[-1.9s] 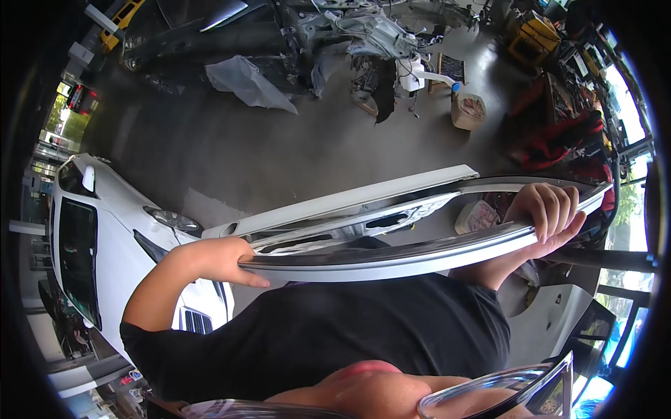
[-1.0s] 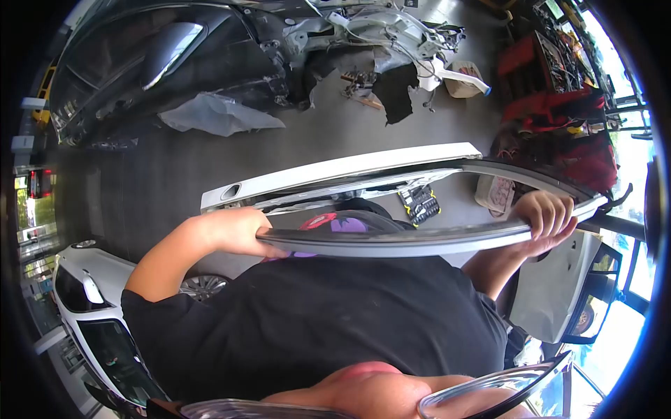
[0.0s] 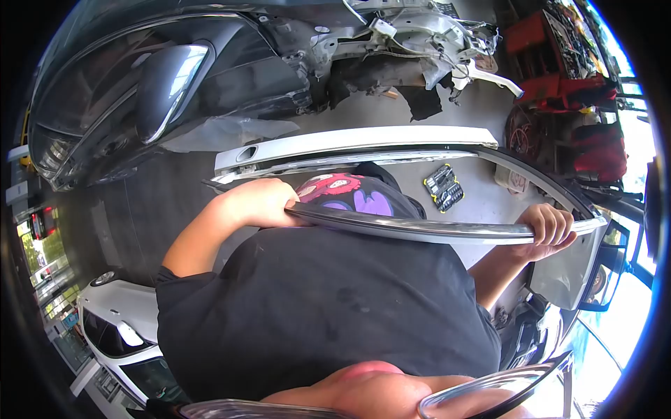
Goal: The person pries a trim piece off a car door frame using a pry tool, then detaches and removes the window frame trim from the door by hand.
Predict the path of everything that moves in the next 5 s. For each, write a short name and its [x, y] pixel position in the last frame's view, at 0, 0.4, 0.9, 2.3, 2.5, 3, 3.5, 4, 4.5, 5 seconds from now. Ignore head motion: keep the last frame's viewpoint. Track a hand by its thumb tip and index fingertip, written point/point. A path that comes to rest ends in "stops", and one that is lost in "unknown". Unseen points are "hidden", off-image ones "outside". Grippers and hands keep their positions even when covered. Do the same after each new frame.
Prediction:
white car door shell: [362, 150] [386, 129] [418, 113] [386, 91] [389, 87] [382, 102] [363, 124] [363, 125] [373, 123] [382, 131]
left hand: [302, 224]/[278, 213] [328, 205]/[307, 198] [349, 184]/[323, 185] [360, 138]/[323, 132] [359, 130]/[322, 124] [354, 119]/[323, 113] [315, 134]/[313, 97] [314, 133]/[310, 99] [319, 132]/[315, 96] [334, 126]/[332, 99]
right hand: [578, 235]/[560, 240] [581, 206]/[566, 213] [577, 191]/[563, 199] [582, 147]/[572, 154] [581, 138]/[571, 145] [580, 139]/[562, 122] [551, 129]/[523, 109] [548, 125]/[525, 106] [556, 122]/[528, 104] [534, 181]/[516, 166]

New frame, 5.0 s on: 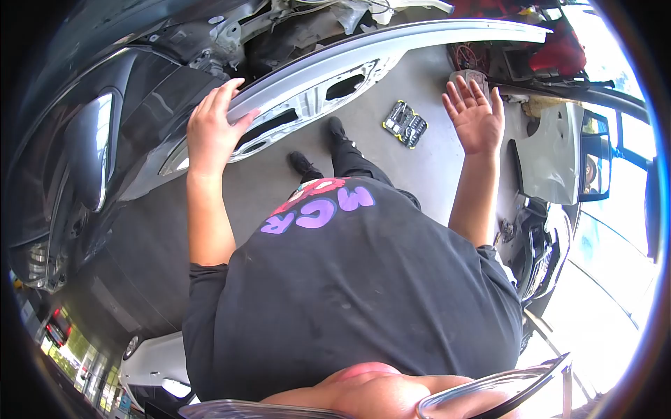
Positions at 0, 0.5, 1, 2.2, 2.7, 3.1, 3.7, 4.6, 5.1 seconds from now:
white car door shell: [306, 92] [341, 92] [370, 103] [377, 154] [379, 136] [351, 106] [333, 89] [343, 88] [358, 127]
left hand: [255, 109]/[241, 82] [238, 103]/[226, 84] [230, 100]/[223, 83] [297, 226]/[300, 230] [285, 210]/[287, 209] [240, 131]/[231, 119] [225, 101]/[217, 89] [246, 121]/[231, 104] [316, 227]/[292, 227]
right hand: [494, 89]/[469, 79] [501, 129]/[491, 121] [477, 38]/outside [508, 176]/[510, 180] [510, 148]/[515, 150] [487, 49]/[487, 34] [474, 16]/[473, 1] [481, 42]/[482, 20] [503, 175]/[510, 168]

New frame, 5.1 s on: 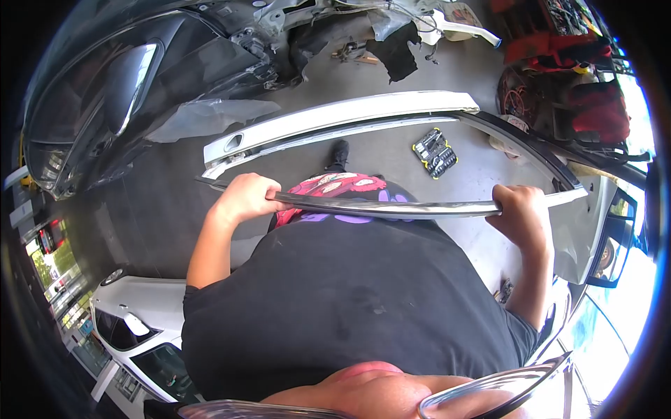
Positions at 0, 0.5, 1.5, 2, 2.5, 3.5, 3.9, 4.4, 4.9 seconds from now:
white car door shell: [344, 122] [348, 138] [341, 113] [363, 136] [371, 151] [338, 88] [335, 79] [338, 80] [361, 80]
left hand: [285, 207]/[265, 200] [298, 232]/[277, 225] [267, 96]/[249, 101] [267, 133]/[248, 143] [285, 175]/[260, 176] [247, 41]/[239, 54] [247, 29]/[239, 43] [248, 31]/[239, 32] [262, 36]/[247, 27]
right hand: [494, 213]/[503, 208] [490, 239]/[498, 235] [489, 75]/[496, 52] [498, 120]/[507, 118] [502, 157]/[509, 160] [463, 1]/outside outside [467, 46]/[485, 27] [417, 197]/[416, 194]

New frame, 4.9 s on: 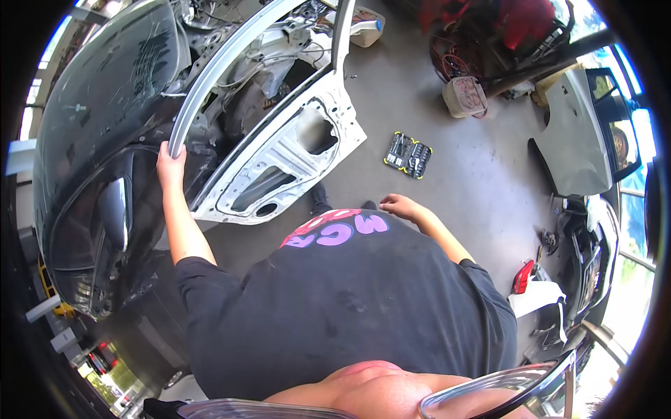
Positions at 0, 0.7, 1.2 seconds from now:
white car door shell: [275, 136] [291, 125] [295, 119]
left hand: [183, 145]/[172, 144] [186, 144]/[167, 133] [180, 127]/[154, 120]

